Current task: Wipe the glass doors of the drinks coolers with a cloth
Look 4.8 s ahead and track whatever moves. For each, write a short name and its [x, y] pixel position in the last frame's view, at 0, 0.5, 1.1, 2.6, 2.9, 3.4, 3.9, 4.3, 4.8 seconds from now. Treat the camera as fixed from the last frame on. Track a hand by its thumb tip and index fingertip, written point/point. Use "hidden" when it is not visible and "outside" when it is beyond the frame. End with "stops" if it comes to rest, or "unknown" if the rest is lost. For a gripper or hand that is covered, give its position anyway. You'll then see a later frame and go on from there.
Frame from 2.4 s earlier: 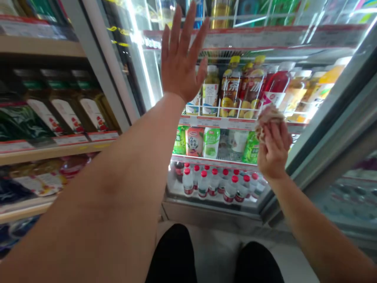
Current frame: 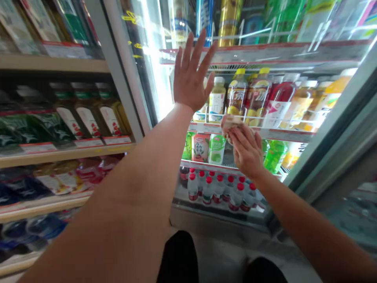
crumpled beige and pink patterned cloth: [232, 126] outside outside outside outside outside outside outside outside
left hand: [208, 75]/[216, 44] [207, 75]/[217, 46] [209, 76]/[217, 45] [212, 75]/[216, 47] [212, 76]/[216, 49] [211, 75]/[217, 46] [208, 73]/[218, 38] [172, 11]/outside [173, 8]/outside
right hand: [239, 139]/[233, 125] [246, 12]/[249, 50] [245, 42]/[241, 16] [252, 46]/[257, 7] [247, 54]/[247, 16] [250, 46]/[251, 11] outside [300, 4]/outside [291, 18]/outside

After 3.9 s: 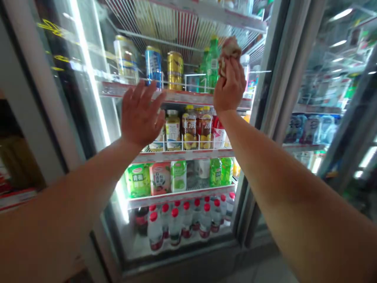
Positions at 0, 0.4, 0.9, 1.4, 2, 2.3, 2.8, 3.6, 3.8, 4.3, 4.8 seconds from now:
crumpled beige and pink patterned cloth: [229, 53] [209, 57] [210, 62] [221, 61] [206, 66] [218, 63] [218, 63] [194, 78] [213, 70] [207, 74] [193, 81]
left hand: [163, 114]/[169, 91] [123, 63]/[112, 31] [124, 61]/[116, 32] [128, 62]/[116, 34] [130, 64]/[116, 39] stops
right hand: [224, 79]/[224, 59] [217, 82]/[209, 67] [214, 87]/[208, 70] [216, 89]/[216, 68] [209, 93]/[201, 76] [215, 90]/[212, 71] [218, 91]/[212, 71] [204, 101]/[192, 86] [214, 95]/[205, 79] [209, 101]/[200, 83] [204, 106]/[191, 91]

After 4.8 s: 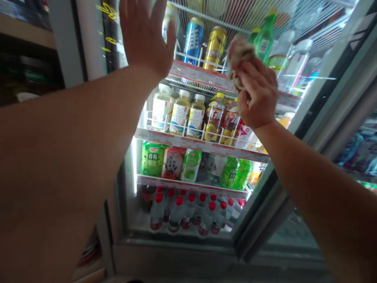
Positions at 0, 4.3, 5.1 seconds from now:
crumpled beige and pink patterned cloth: [240, 56] [239, 111] [248, 84]
left hand: [173, 21]/outside [182, 84]/[168, 62] [186, 89]/[186, 59]
right hand: [243, 91]/[234, 69] [239, 112]/[239, 97] [251, 105]/[246, 88]

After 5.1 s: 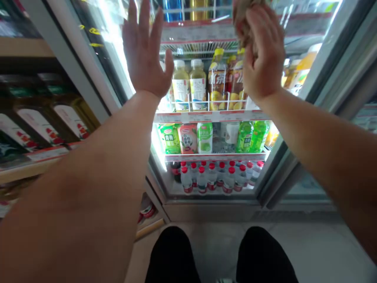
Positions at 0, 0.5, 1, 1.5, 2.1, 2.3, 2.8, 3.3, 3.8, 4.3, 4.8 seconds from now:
crumpled beige and pink patterned cloth: [243, 17] [215, 42] [203, 77] [227, 47] [203, 17] [172, 41] [182, 75] [192, 72] [205, 50] [197, 62] [205, 77]
left hand: [174, 53]/[162, 11] [166, 58]/[157, 12] [166, 62]/[158, 12] [166, 61]/[157, 12] [173, 58]/outside [177, 63]/[168, 12] [181, 68]/[166, 30] [187, 71]/[200, 64] [210, 83]/[219, 53] [198, 92]/[206, 52] [200, 102]/[215, 80]
right hand: [250, 48]/[242, 25] [228, 65]/[217, 44] [221, 91]/[207, 80] [237, 76]/[224, 60] [219, 52]/[206, 22] [188, 87]/[168, 47] [248, 86]/[252, 51] [253, 98]/[261, 68] [251, 98]/[262, 69] stops

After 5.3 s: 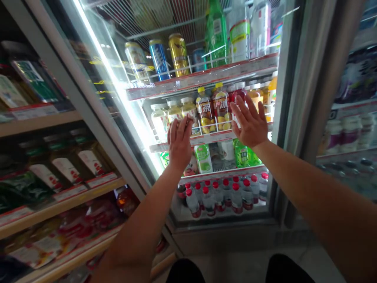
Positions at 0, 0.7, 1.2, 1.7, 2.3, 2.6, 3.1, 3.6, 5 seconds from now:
crumpled beige and pink patterned cloth: [187, 123] [188, 160] [210, 158] [217, 156] [205, 147] [202, 148] [205, 151] [204, 153] [217, 150]
left hand: [188, 138]/[194, 123] [183, 164]/[195, 157] [199, 164]/[215, 158] [207, 164]/[224, 159] [197, 156]/[211, 151] [195, 157]/[206, 147] [195, 161]/[207, 152] [193, 160]/[207, 154] [204, 153]/[220, 146]

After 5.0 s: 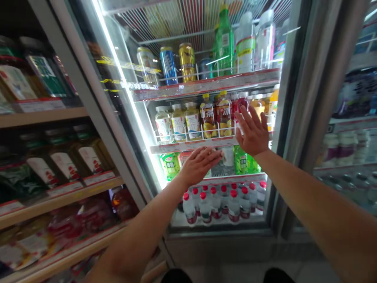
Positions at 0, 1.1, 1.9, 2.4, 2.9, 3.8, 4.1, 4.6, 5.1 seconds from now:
crumpled beige and pink patterned cloth: [219, 155] [210, 118] [230, 144] [210, 122] [208, 142] [199, 141] [204, 135] [193, 139] [207, 133]
left hand: [205, 158]/[222, 152] [203, 132]/[216, 118] [220, 156]/[237, 151] [205, 129]/[218, 110] [172, 157]/[171, 145] [171, 161]/[169, 149] stops
right hand: [238, 129]/[235, 112] [238, 129]/[235, 112] [239, 129]/[236, 113] [213, 135]/[207, 116] [212, 159]/[204, 146] [208, 157]/[197, 145] [214, 151]/[201, 140] [203, 157]/[190, 145] [214, 154]/[204, 142]

